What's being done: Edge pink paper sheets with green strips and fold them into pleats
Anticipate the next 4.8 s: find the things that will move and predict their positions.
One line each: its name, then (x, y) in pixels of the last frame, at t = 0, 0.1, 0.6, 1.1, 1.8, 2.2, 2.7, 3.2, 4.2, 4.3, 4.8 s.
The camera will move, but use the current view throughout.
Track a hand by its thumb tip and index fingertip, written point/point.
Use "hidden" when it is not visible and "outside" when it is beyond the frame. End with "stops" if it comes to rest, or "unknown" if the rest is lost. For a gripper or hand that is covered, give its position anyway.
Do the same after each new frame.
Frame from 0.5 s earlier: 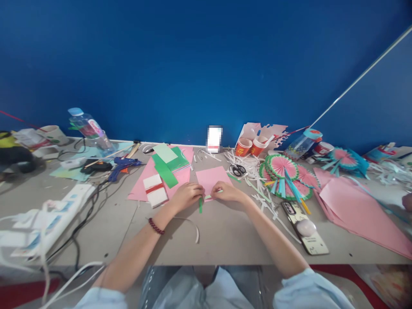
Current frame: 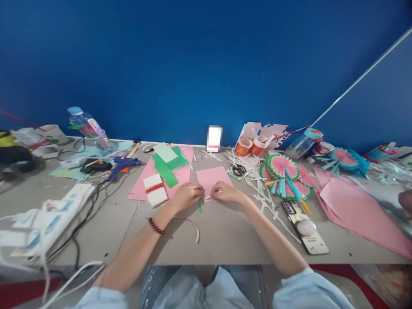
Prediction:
left hand: (201, 195)/(204, 197) (201, 194)/(204, 196) (202, 197)/(206, 198) (202, 198)/(205, 199) (202, 198)/(206, 199) (202, 201)/(205, 201) stops

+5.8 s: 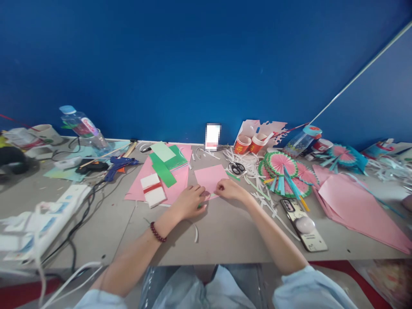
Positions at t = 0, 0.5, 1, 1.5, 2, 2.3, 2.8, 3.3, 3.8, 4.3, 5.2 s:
left hand: (205, 206)/(207, 199) (204, 205)/(209, 198) (205, 204)/(212, 196) (209, 200)/(213, 195) (207, 200)/(213, 195) (207, 200)/(214, 194) (207, 203)/(213, 199) (207, 201)/(212, 197) (212, 206)/(216, 195) stops
right hand: (216, 192)/(218, 194) (217, 192)/(221, 195) (216, 192)/(220, 195) (217, 193)/(218, 196) (219, 191)/(221, 193) (219, 190)/(222, 192) (219, 191)/(222, 192) (220, 191)/(222, 192) (220, 191)/(221, 193) (224, 189)/(225, 190) (226, 190)/(227, 190)

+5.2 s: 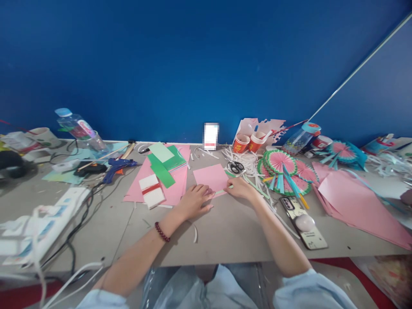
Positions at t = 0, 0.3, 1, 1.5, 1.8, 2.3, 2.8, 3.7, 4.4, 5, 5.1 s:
green paper strip: hidden hidden hidden hidden hidden hidden hidden (193, 196) (188, 194) (205, 222) (213, 219)
left hand: (211, 205)/(216, 194) (211, 206)/(216, 194) (211, 206)/(216, 194) (211, 206)/(216, 194) (212, 206)/(216, 194) (212, 205)/(217, 195) (208, 204)/(214, 198) (191, 204)/(190, 200) (174, 200)/(176, 202) (208, 223)/(215, 224) (209, 220)/(216, 219)
right hand: (225, 189)/(226, 189) (228, 188)/(230, 189) (232, 187)/(234, 192) (235, 187)/(240, 193) (239, 184)/(234, 186) (228, 198)/(221, 190) (228, 197)/(221, 189) (228, 195)/(223, 189) (228, 194)/(222, 189) (214, 225)/(210, 219) (215, 221)/(215, 219)

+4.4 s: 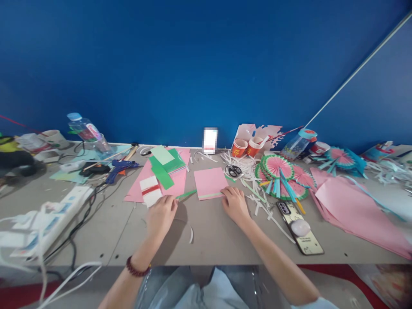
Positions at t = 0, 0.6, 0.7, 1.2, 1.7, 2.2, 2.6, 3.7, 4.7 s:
green paper strip: (186, 196) (201, 223) (208, 220) (207, 197) stops
left hand: (173, 201)/(175, 203) (203, 224)/(210, 225) (205, 221)/(212, 220) (193, 196)/(202, 196) (192, 199)/(201, 199) (193, 200)/(202, 199) (194, 202)/(201, 202) stops
right hand: (225, 197)/(220, 193) (209, 226)/(206, 220) (211, 222)/(211, 221) (213, 195)/(212, 197) (211, 197)/(210, 200) (211, 197)/(209, 200) (211, 197)/(209, 200) (210, 198)/(210, 198) (212, 196)/(214, 197)

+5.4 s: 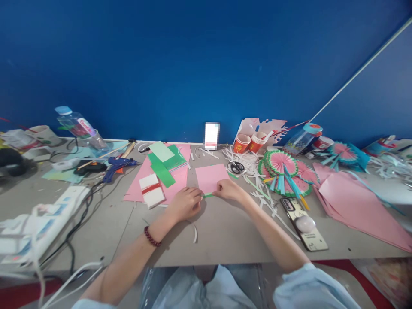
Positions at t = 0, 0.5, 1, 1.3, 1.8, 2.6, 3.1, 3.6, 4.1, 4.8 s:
green paper strip: (209, 196) (211, 194) (213, 194) (213, 194) (218, 194) stops
left hand: (198, 202)/(202, 201) (200, 200)/(205, 199) (213, 209)/(217, 202) (212, 208)/(217, 199) (213, 207)/(217, 196) stops
right hand: (215, 193)/(219, 193) (217, 193)/(222, 193) (216, 193)/(222, 193) (218, 192)/(221, 194) (226, 190)/(228, 193) (225, 191)/(229, 192) (229, 191)/(234, 193) (235, 189)/(242, 193) (230, 200)/(222, 192) (223, 206)/(216, 193)

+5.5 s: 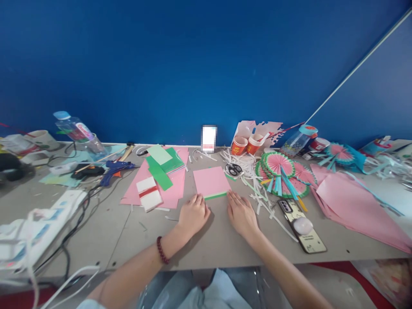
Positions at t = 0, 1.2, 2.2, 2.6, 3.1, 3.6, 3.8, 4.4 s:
small pink paper sheet: (212, 183) (212, 189) (217, 192) (211, 197) stops
green paper strip: (216, 196) (198, 196) (203, 197) (201, 193) (198, 188) (196, 183) (196, 188) (199, 184)
left hand: (205, 206)/(206, 200) (213, 212)/(215, 208) (202, 199)/(207, 194) (205, 199)/(202, 184) (205, 199)/(202, 182) (202, 197)/(202, 192) (200, 197)/(201, 193) (200, 196)/(201, 186)
right hand: (230, 204)/(226, 193) (224, 207)/(216, 198) (220, 214)/(214, 208) (217, 215)/(209, 206) (215, 215)/(212, 197) (217, 212)/(213, 196) (218, 212)/(213, 197) (217, 213)/(212, 201)

